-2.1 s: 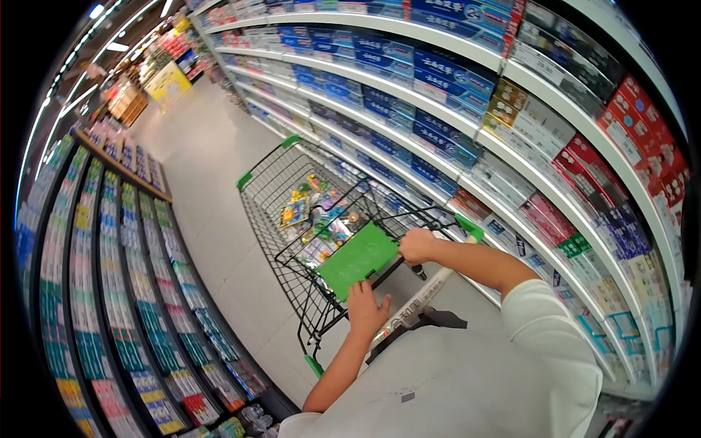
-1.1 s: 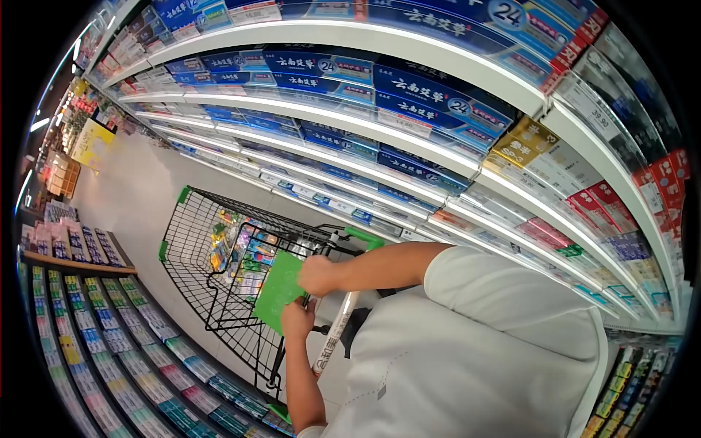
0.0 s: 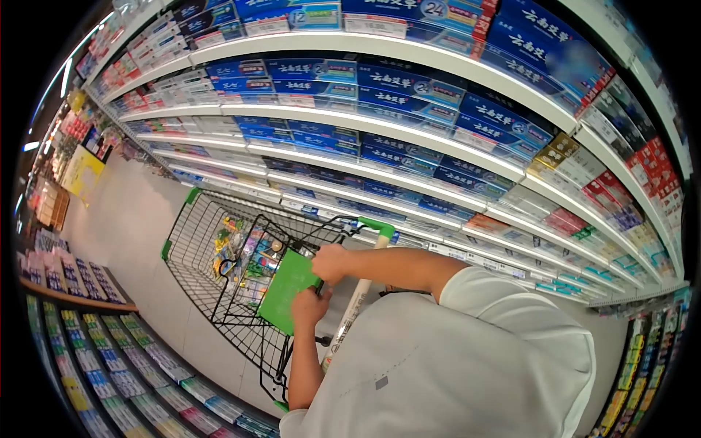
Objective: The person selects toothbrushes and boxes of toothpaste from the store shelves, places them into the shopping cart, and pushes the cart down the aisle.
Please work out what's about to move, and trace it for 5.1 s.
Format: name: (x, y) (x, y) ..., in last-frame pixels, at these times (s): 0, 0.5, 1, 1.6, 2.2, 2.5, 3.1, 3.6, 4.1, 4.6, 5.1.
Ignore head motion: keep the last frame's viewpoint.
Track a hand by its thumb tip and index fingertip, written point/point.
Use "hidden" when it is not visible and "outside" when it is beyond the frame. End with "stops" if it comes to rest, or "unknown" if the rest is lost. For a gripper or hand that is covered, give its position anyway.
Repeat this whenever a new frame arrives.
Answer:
black wire shopping cart with green trim: (263, 274) (254, 272) (252, 272) (251, 272) (232, 274) (219, 273) (200, 251) (185, 243) (181, 236) (180, 234) (181, 244)
blue Sanqi toothpaste box with red label: (238, 70) (238, 70) (238, 70) (238, 70) (238, 70) (238, 70) (238, 70) (228, 69) (225, 67) (203, 111) (181, 170)
left hand: (329, 293)/(317, 296) (334, 286)/(322, 291) (337, 287)/(323, 293) (337, 289)/(323, 295) (306, 292)/(295, 294) (285, 290)/(279, 288) (251, 273)/(248, 271) (237, 256)/(234, 256) (230, 252)/(227, 251) stops
right hand: (333, 278)/(330, 273) (337, 273)/(333, 266) (337, 274)/(335, 266) (337, 274)/(335, 267) (308, 276)/(307, 270) (290, 275)/(288, 270) (228, 176)/(229, 162) (244, 70)/(261, 50) (238, 71)/(254, 54) (225, 103)/(231, 104) (193, 156)/(197, 162)

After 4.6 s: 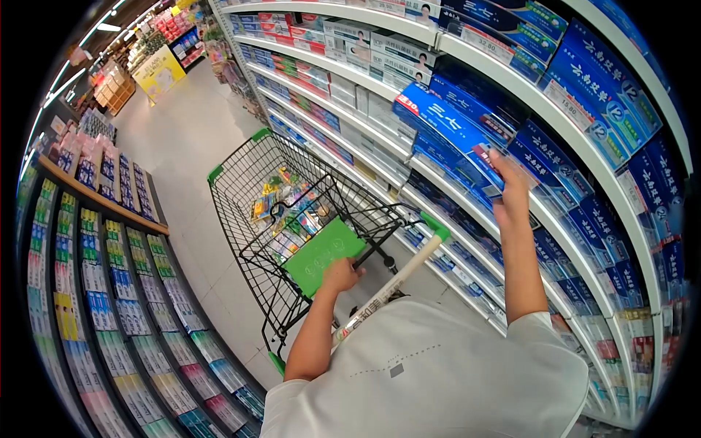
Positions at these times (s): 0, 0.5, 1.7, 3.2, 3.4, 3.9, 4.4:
black wire shopping cart with green trim: (301, 224) (298, 238) (290, 243) (234, 177) (227, 171) (208, 155) (195, 143)
blue Sanqi toothpaste box with red label: (455, 134) (372, 179) (187, 118) stops
left hand: (364, 271)/(356, 266) (367, 272)/(356, 270) (363, 289)/(354, 281) (277, 214)/(278, 214) (265, 204)/(267, 204) (238, 181)/(239, 182) (219, 162)/(222, 164)
right hand: (494, 153)/(486, 150) (419, 184)/(408, 185) (370, 277)/(363, 261) (296, 193)/(296, 185) (285, 184)/(285, 177) (251, 161)/(253, 155) (232, 145)/(234, 140)

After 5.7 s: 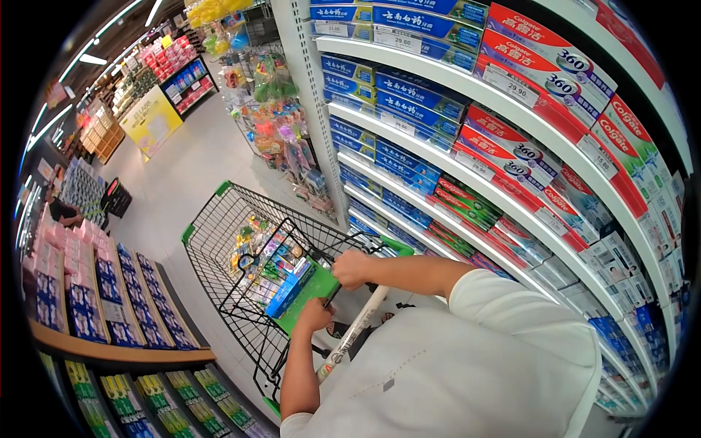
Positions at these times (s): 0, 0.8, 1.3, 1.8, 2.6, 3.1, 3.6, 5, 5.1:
black wire shopping cart with green trim: (274, 274) (272, 260) (270, 264) (273, 263) (270, 268) (272, 277) (272, 278) (248, 265) (241, 264)
blue Yunnan Baiyao toothpaste box: (418, 94) (418, 94) (413, 87) (345, 183) (286, 243) (294, 273) (295, 289) (270, 280) (270, 280)
left hand: (332, 311)/(328, 308) (326, 302)/(322, 299) (332, 306)/(326, 303) (332, 304)/(326, 303) (340, 305)/(333, 303) (346, 300)/(340, 297) (347, 299)/(342, 294) (319, 292)/(316, 290) (311, 287)/(308, 286)
right hand: (348, 283)/(348, 277) (397, 120)/(395, 90) (412, 105)/(420, 87) (354, 160)/(320, 192) (290, 246)/(286, 232) (311, 271)/(300, 257) (309, 288)/(294, 278) (326, 272)/(322, 259) (317, 269)/(314, 255)

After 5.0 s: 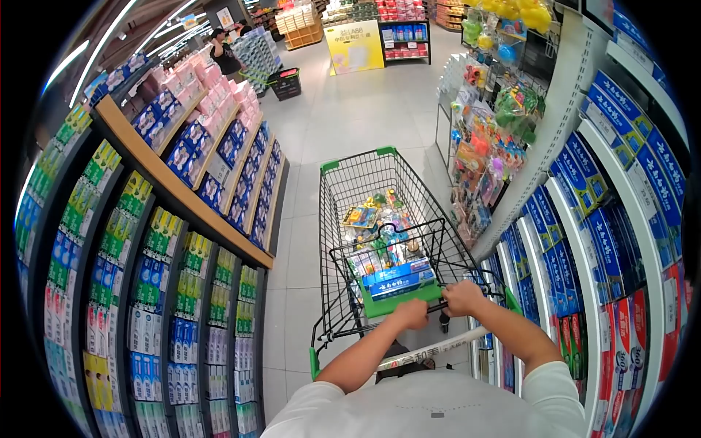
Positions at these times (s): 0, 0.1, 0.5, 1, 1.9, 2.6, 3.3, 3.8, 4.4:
black wire shopping cart with green trim: (389, 250) (383, 244) (356, 222) (332, 219) (308, 301) (297, 389) outside outside outside
left hand: (426, 321)/(422, 316) (423, 312)/(420, 307) (406, 279)/(403, 275) (395, 264)/(392, 262) (394, 304)/(389, 300) (367, 352)/(363, 353) (339, 406)/(337, 405) (331, 420)/(328, 419) (309, 423)/(308, 424)
right hand: (445, 311)/(450, 298) (441, 303)/(447, 289) (421, 268)/(425, 255) (405, 248)/(407, 236) (399, 284)/(399, 277) (357, 329)/(352, 325) (318, 393)/(309, 393) (306, 413)/(300, 414) (284, 420)/(281, 422)

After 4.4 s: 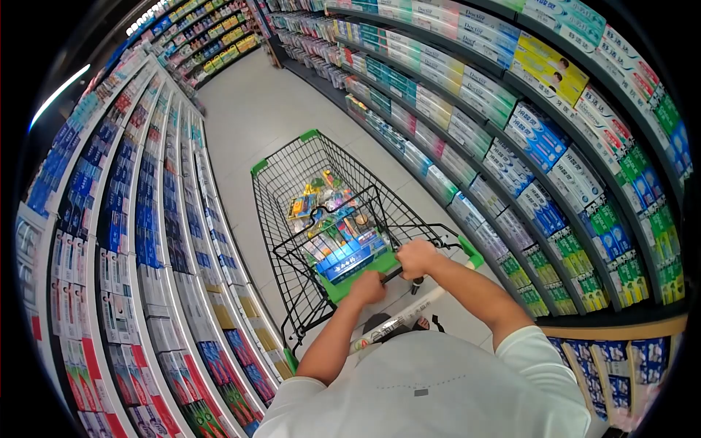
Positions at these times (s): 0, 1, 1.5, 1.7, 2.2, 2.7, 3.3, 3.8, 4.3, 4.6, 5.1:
black wire shopping cart with green trim: (334, 230) (307, 173) (292, 148) (288, 140) (279, 119) (266, 105) (252, 92) (247, 83) (244, 75) (241, 72) (235, 68)
left hand: (383, 288)/(384, 283) (351, 218)/(354, 214) (328, 184)/(331, 184) (319, 176)/(322, 176) (301, 147)/(299, 150) (283, 126)/(283, 129) (268, 108)/(268, 110) (261, 96)/(262, 98) (257, 85)/(258, 87) (254, 82)/(254, 83) (245, 76)/(245, 77)
right hand: (407, 272)/(408, 264) (372, 203)/(374, 197) (345, 174)/(349, 166) (337, 166)/(341, 159) (315, 138)/(318, 134) (293, 116)/(296, 114) (277, 98)/(280, 96) (269, 87)/(272, 85) (263, 76)/(265, 75) (259, 72)/(261, 72) (250, 68)/(252, 67)

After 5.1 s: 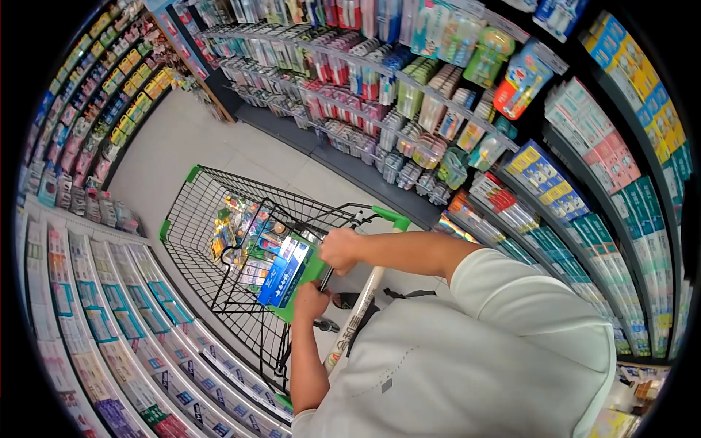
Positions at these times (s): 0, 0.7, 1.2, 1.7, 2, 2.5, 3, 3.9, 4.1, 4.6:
black wire shopping cart with green trim: (261, 254) (212, 205) (185, 174) (172, 159) (162, 151) (155, 142) (149, 135) (142, 123) stops
left hand: (329, 290)/(323, 288) (263, 241)/(259, 239) (224, 202)/(223, 202) (201, 182)/(200, 183) (188, 169)/(187, 172) (176, 155)/(177, 158) (166, 146)/(166, 149) (155, 136)/(155, 138) stops
right hand: (341, 267)/(339, 259) (273, 221)/(272, 212) (231, 181)/(232, 176) (207, 163)/(209, 158) (195, 154)/(198, 150) (186, 144)/(188, 140) (175, 136)/(177, 132) (161, 124)/(164, 121) (160, 125)/(162, 122) (156, 122)/(158, 122)

